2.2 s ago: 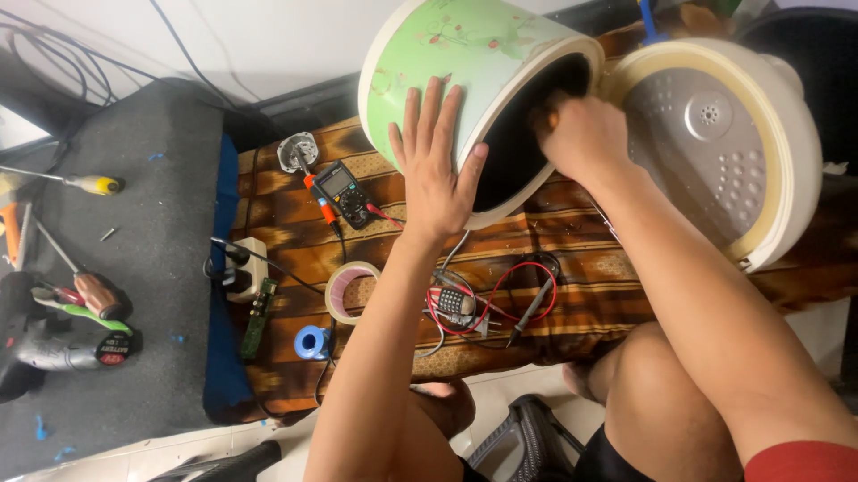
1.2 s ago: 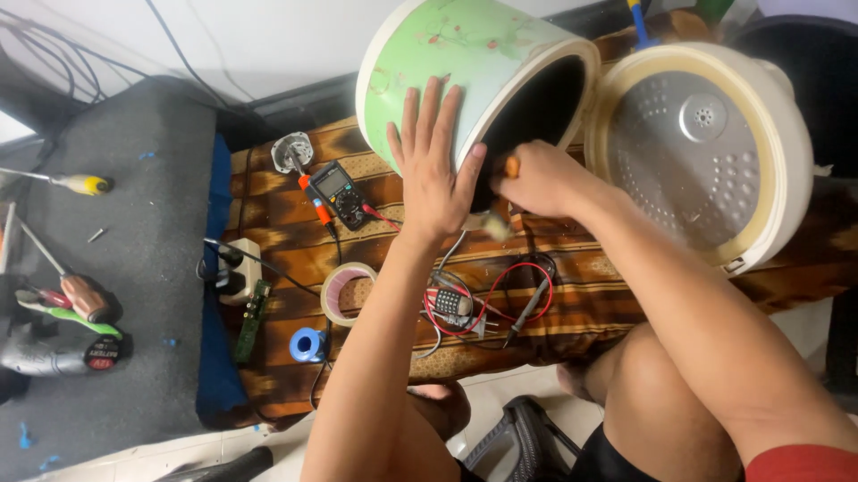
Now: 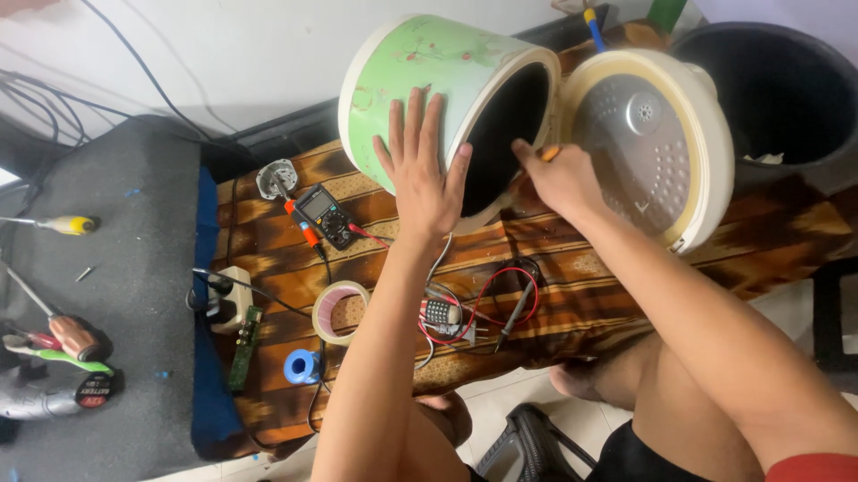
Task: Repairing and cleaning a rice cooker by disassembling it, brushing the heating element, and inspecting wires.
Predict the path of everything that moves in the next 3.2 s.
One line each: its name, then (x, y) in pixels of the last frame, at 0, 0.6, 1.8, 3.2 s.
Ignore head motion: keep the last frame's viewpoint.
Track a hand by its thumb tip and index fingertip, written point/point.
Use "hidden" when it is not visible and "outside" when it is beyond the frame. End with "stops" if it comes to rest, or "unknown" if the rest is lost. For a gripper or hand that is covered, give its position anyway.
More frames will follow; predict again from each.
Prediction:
green and cream rice cooker: (450, 118) (453, 117) (466, 112) (477, 111)
orange-handled paintbrush: (531, 171) (496, 209) (522, 194) (552, 157)
left hand: (466, 144)/(439, 98) (465, 143)/(438, 96) (437, 153)/(436, 94) (449, 156)/(449, 96)
right hand: (513, 144)/(531, 190) (482, 177)/(485, 213) (521, 186)/(502, 190) (556, 163)/(538, 155)

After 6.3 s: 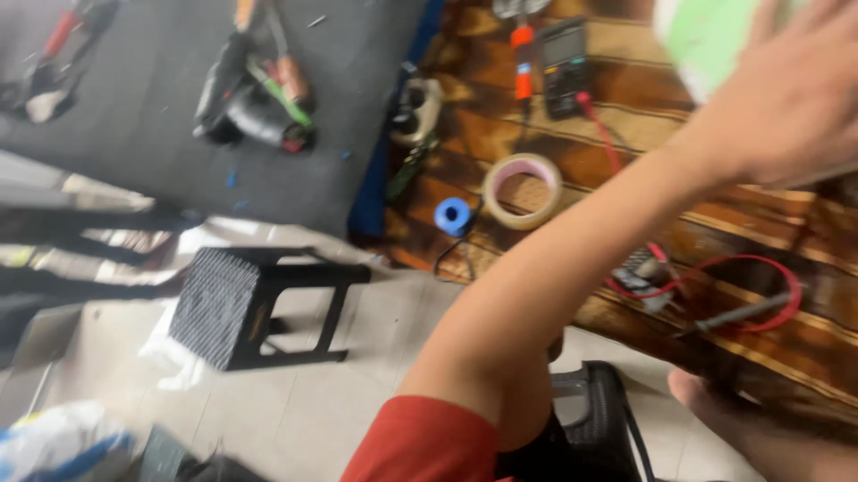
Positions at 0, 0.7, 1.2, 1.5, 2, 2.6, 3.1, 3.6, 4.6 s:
green and cream rice cooker: (751, 60) outside outside outside outside outside outside outside outside
orange-handled paintbrush: hidden outside (828, 90) outside (840, 91) outside outside outside (831, 82)
right hand: (776, 123)/(783, 98) (856, 59)/(856, 94) (802, 87)/(809, 88) outside (785, 79)/(801, 98) outside outside outside (822, 70)/(800, 85)

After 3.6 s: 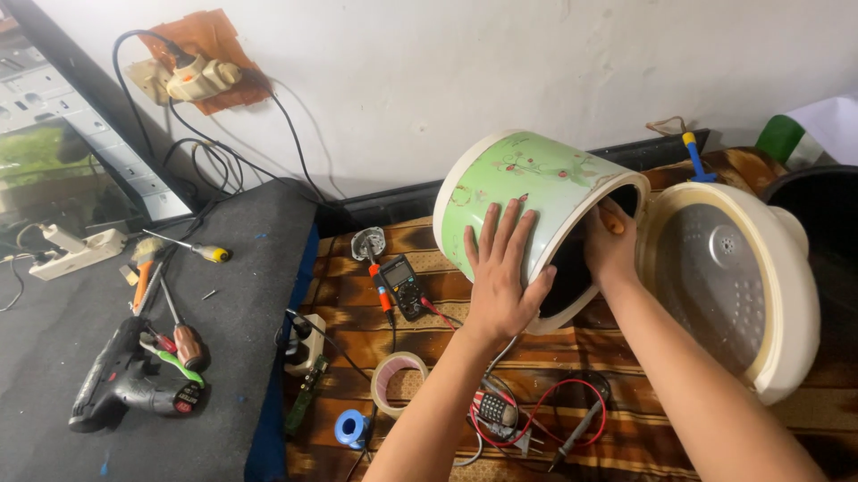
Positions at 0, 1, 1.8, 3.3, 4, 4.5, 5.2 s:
green and cream rice cooker: (539, 225) (562, 218) (539, 215) (533, 224) (516, 223) (516, 224) (513, 207)
cream hinged rice cooker lid: (727, 288) (727, 288) (727, 288) (641, 284) (587, 249) (554, 246) (561, 214)
orange-handled paintbrush: (610, 220) (540, 259) (605, 323) (715, 262) (650, 261) (684, 235) (634, 163)
left hand: (554, 272)/(532, 214) (553, 270)/(530, 216) (536, 274)/(528, 206) (526, 252)/(534, 213) (499, 236)/(508, 200) (512, 254)/(472, 203) (528, 241)/(512, 193)
right hand: (577, 198)/(575, 203) (531, 255)/(529, 262) (589, 315)/(599, 325) (672, 308)/(703, 270) (608, 307)/(621, 273) (634, 268)/(664, 240) (598, 187)/(611, 159)

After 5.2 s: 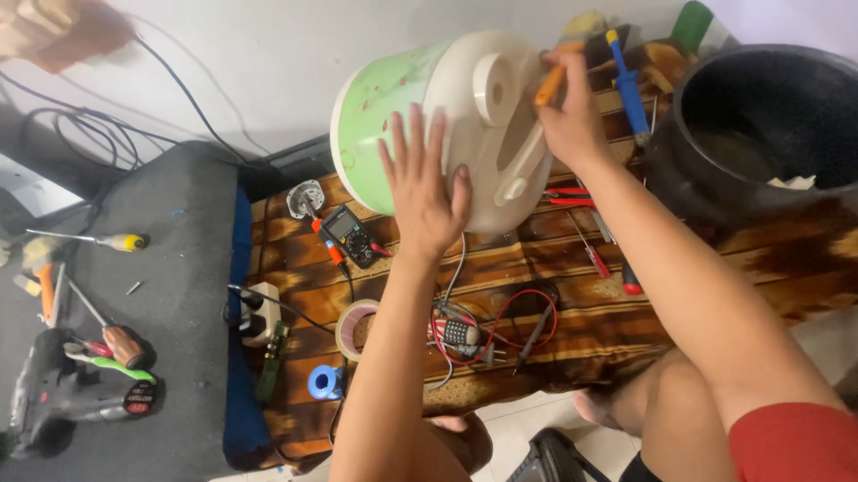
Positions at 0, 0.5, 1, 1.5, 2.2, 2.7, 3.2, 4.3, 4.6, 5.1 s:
green and cream rice cooker: (442, 131) (427, 114) (399, 119) (396, 129) (388, 131) (393, 133) (397, 127) (413, 91) (417, 93) (418, 95)
cream hinged rice cooker lid: (493, 131) (453, 105) (423, 108) (424, 123) (414, 122) (420, 125) (416, 123) (413, 90) stops
orange-handled paintbrush: (563, 64) (612, 85) (508, 176) (508, 185) (510, 265) (527, 243) (532, 190) (526, 127) (517, 129) (550, 99)
left hand: (464, 167)/(439, 115) (442, 127)/(403, 83) (398, 110)/(357, 70) (400, 112)/(360, 77) (384, 114)/(344, 79) (391, 115)/(349, 83) (386, 115)/(347, 76) (372, 109)/(328, 72) (370, 111)/(328, 73) (375, 114)/(333, 77)
right hand: (529, 97)/(540, 62) (595, 77)/(584, 95) (521, 181)/(528, 172) (508, 173)/(510, 188) (490, 282)/(511, 284) (536, 248)/(530, 254) (547, 200)/(539, 197) (507, 132)/(503, 141) (486, 156)/(484, 161) (544, 104)/(541, 109)

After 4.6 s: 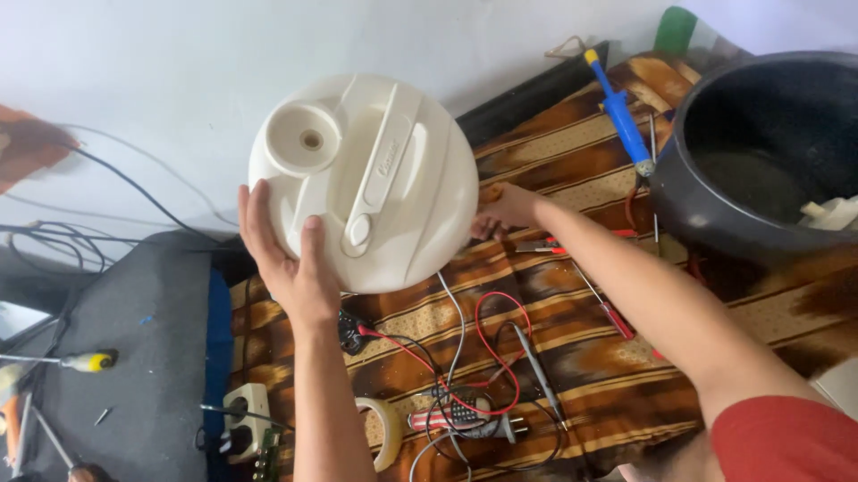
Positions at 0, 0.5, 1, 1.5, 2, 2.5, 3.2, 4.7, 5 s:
green and cream rice cooker: (362, 185) (363, 189) (378, 192) (381, 189) (385, 180) (432, 205) (413, 218) (402, 191) (402, 191)
cream hinged rice cooker lid: (363, 182) (364, 185) (377, 189) (382, 188) (393, 176) (432, 192) (401, 186) (388, 158) (388, 158)
orange-handled paintbrush: (488, 195) (520, 159) (560, 124) (530, 130) (524, 205) stops
multimeter test probes with red and black leads: (539, 372) (539, 372) (539, 372) (539, 372) (539, 372) (539, 372) (539, 372) (513, 316) (651, 222)
grey power plug with cord: (497, 428) (497, 428) (497, 428) (497, 428) (497, 428) (497, 428) (497, 428) (339, 359) (351, 347)
left hand: (309, 216)/(256, 184) (314, 222)/(260, 188) (331, 226)/(276, 188) (335, 222)/(280, 182) (341, 219)/(284, 180) (325, 214)/(290, 187) (330, 252)/(279, 234) (340, 386)/(331, 356) (357, 355)/(345, 344)
right hand: (466, 213)/(465, 216) (521, 149)/(518, 153) (555, 121)/(555, 115) (523, 125)/(524, 124) (485, 163)/(473, 148) (460, 145)/(436, 149) (460, 319)/(456, 317) (528, 340)/(491, 297) (590, 247)/(583, 247)

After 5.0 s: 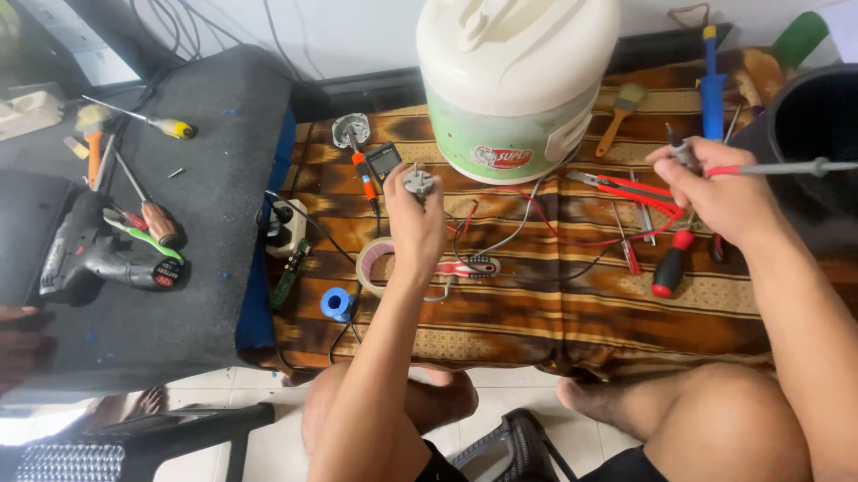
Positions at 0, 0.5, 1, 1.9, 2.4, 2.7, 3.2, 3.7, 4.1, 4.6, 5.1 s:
multimeter test probes with red and black leads: (717, 163) (562, 206) (563, 182) (553, 171) (555, 169) (544, 174) (554, 168) (549, 172) (533, 187) stops
grey power plug with cord: (420, 183) (487, 164) (486, 166) (469, 159) (469, 156) (491, 161) (497, 154) (495, 158) (501, 162) stops
left hand: (436, 180)/(423, 173) (525, 162)/(517, 162) (516, 163)/(507, 168) (495, 160)/(491, 151) (494, 157)/(489, 146) (520, 163)/(512, 152) (477, 143)/(505, 143) (501, 151)/(509, 151) (511, 154)/(511, 159) (508, 154)/(508, 161) (509, 157)/(507, 165)
right hand: (660, 164)/(653, 164) (567, 224)/(568, 214) (557, 207)/(555, 189) (558, 177)/(557, 185) (557, 181)/(551, 179) (531, 186)/(524, 178) (545, 175)/(533, 170) (545, 149)/(544, 154) (538, 182)/(530, 183) stops

